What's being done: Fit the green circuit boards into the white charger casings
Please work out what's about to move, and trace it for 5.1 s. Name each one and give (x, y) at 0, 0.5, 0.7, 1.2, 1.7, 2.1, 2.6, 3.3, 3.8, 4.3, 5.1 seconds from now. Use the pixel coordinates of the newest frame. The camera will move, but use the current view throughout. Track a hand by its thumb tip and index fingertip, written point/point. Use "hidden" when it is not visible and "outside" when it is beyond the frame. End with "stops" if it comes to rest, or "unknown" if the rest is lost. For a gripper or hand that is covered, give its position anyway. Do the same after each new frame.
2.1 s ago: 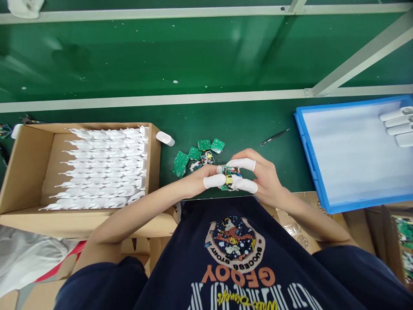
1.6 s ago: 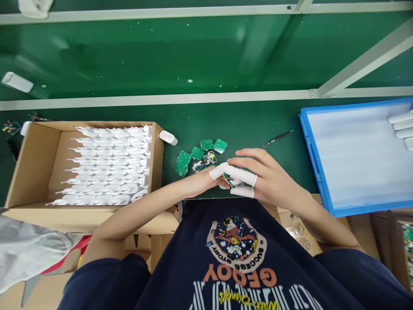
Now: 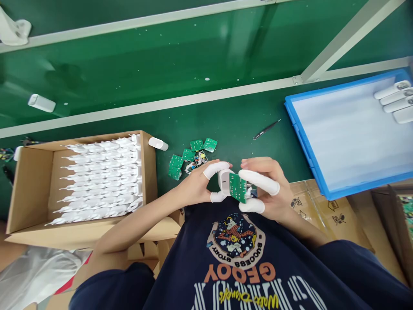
green circuit board: (239, 187) (232, 187) (231, 183) (230, 183) (230, 178) (225, 83) hidden hidden hidden hidden hidden
white charger casing: (224, 182) (227, 181) (228, 181) (231, 182) (224, 178) (202, 72) (140, 38) stops
green circuit board: (201, 158) (201, 158) (201, 158) (201, 158) (201, 158) (201, 158) (201, 158) (220, 149) (225, 155) (226, 159) (219, 168)
left hand: (226, 194)/(232, 167) (227, 196)/(234, 167) (227, 195)/(232, 167) (228, 195)/(233, 167) (231, 187)/(229, 158) (225, 191)/(230, 182) (224, 194)/(231, 187) (224, 176)/(231, 180) (214, 160)/(220, 164) (211, 164)/(227, 165) (216, 170)/(224, 180)
right hand: (239, 206)/(244, 176) (230, 208)/(234, 180) (229, 201)/(233, 176) (224, 200)/(228, 170) (228, 189)/(217, 170) (218, 84)/(221, 66) (206, 116)/(200, 104) (218, 156)/(212, 144) (227, 162)/(222, 150) (227, 168)/(222, 148) (215, 179)/(209, 161)

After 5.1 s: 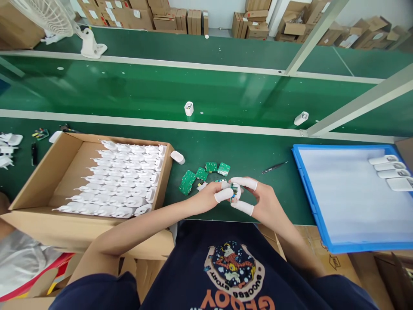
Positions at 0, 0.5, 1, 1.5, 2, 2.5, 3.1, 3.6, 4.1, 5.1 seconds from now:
green circuit board: (234, 191) (238, 199) (238, 205) (239, 206) (236, 198) (237, 204) (236, 191) (228, 181) (229, 174) hidden
left hand: (239, 192)/(238, 203) (241, 201)/(243, 209) (241, 206)/(243, 214) (241, 207)/(247, 212) (238, 200)/(239, 207) (239, 205)/(245, 214) (240, 205)/(240, 188) (237, 198)/(232, 182) (178, 164)/(177, 155) unknown
right hand: (231, 201)/(229, 183) (243, 202)/(235, 187) (240, 209)/(236, 195) (241, 211)/(242, 196) (240, 209)/(245, 191) (243, 203)/(241, 196) (236, 199)/(234, 181) (232, 187)/(228, 178) (234, 179)/(231, 169) unknown

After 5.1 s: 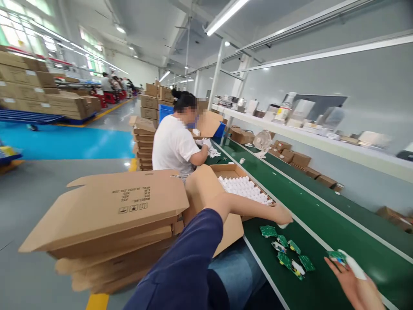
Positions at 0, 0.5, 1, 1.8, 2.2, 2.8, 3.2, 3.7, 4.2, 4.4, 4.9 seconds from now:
green circuit board: hidden hidden (339, 256) (346, 234) (344, 224) (340, 222) (341, 222) (333, 228) (330, 229) (332, 230) (333, 234)
white charger casing: hidden hidden (318, 269) (324, 242) (324, 239) (325, 235) (326, 235) (327, 237) (326, 236) (327, 237) (328, 241)

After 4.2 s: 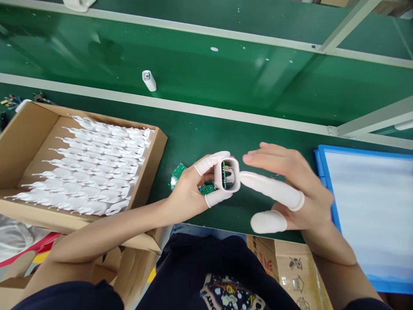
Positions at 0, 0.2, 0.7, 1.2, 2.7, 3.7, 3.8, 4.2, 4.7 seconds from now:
green circuit board: (227, 175) (229, 177) (233, 185) (233, 180) (235, 188) (234, 185) stops
white charger casing: (227, 175) (217, 180) (217, 189) (212, 184) (222, 192) (218, 187) stops
left hand: (233, 196)/(235, 158) (231, 195)/(234, 159) (232, 200)/(239, 166) (229, 193)/(235, 162) (233, 205)/(238, 168) (234, 205)/(237, 166) stops
right hand: (250, 220)/(239, 179) (245, 206)/(242, 191) (247, 205)/(245, 193) (240, 194)/(240, 179) (257, 183)/(263, 195) (262, 185)/(250, 188) (266, 183)/(254, 189) (253, 186)/(252, 187) (255, 191)/(246, 193)

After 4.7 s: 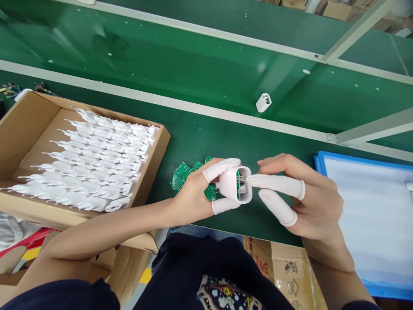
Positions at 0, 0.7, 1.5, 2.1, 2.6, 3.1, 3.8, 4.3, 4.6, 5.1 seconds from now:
green circuit board: (240, 184) (233, 178) (235, 144) hidden hidden hidden hidden hidden hidden hidden
white charger casing: (236, 184) (227, 178) (232, 147) (316, 115) stops
green circuit board: hidden hidden hidden (221, 174) (257, 182) (247, 203) (236, 226) (246, 244) (250, 251) (255, 259)
left hand: (240, 204)/(244, 166) (237, 196)/(242, 164) (222, 177)/(218, 135) (215, 155)/(223, 152) (236, 175)/(242, 180) (248, 208)/(246, 207) (251, 229)/(254, 219) (229, 165)/(236, 170) (238, 172)/(244, 175) (244, 180)/(245, 182)
right hand: (263, 192)/(255, 193) (244, 198)/(243, 189) (232, 155)/(229, 122) (228, 150)/(233, 137) (255, 193)/(259, 166) (243, 219)/(246, 186) (247, 210)/(249, 208) unknown

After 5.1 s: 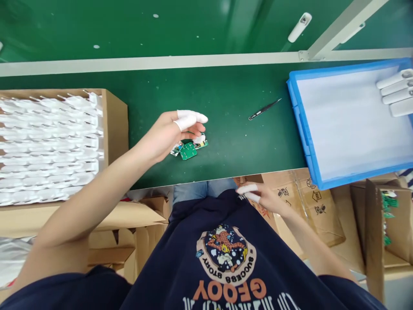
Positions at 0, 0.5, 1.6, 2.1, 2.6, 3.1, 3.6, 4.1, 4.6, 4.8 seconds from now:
green circuit board: (243, 195) (196, 131) (196, 126) (202, 134) (201, 136) (205, 141) (202, 139) (200, 139) (203, 143) (206, 149)
left hand: (200, 117)/(206, 123) (193, 114)/(213, 136) (195, 131)/(211, 131) (207, 144)/(213, 142) (206, 145)/(216, 142) (208, 154)/(216, 150) (201, 146)/(212, 158) (190, 133)/(216, 148) (194, 138)/(217, 154) (200, 149)/(215, 162)
right hand: (244, 190)/(239, 190) (197, 119)/(184, 114) (208, 137)/(188, 113) (213, 140)/(191, 118) (211, 139)/(194, 126) (210, 143)/(187, 130) (204, 142)/(200, 131) (207, 148)/(188, 121) (209, 148)/(195, 131) (211, 156)/(198, 139)

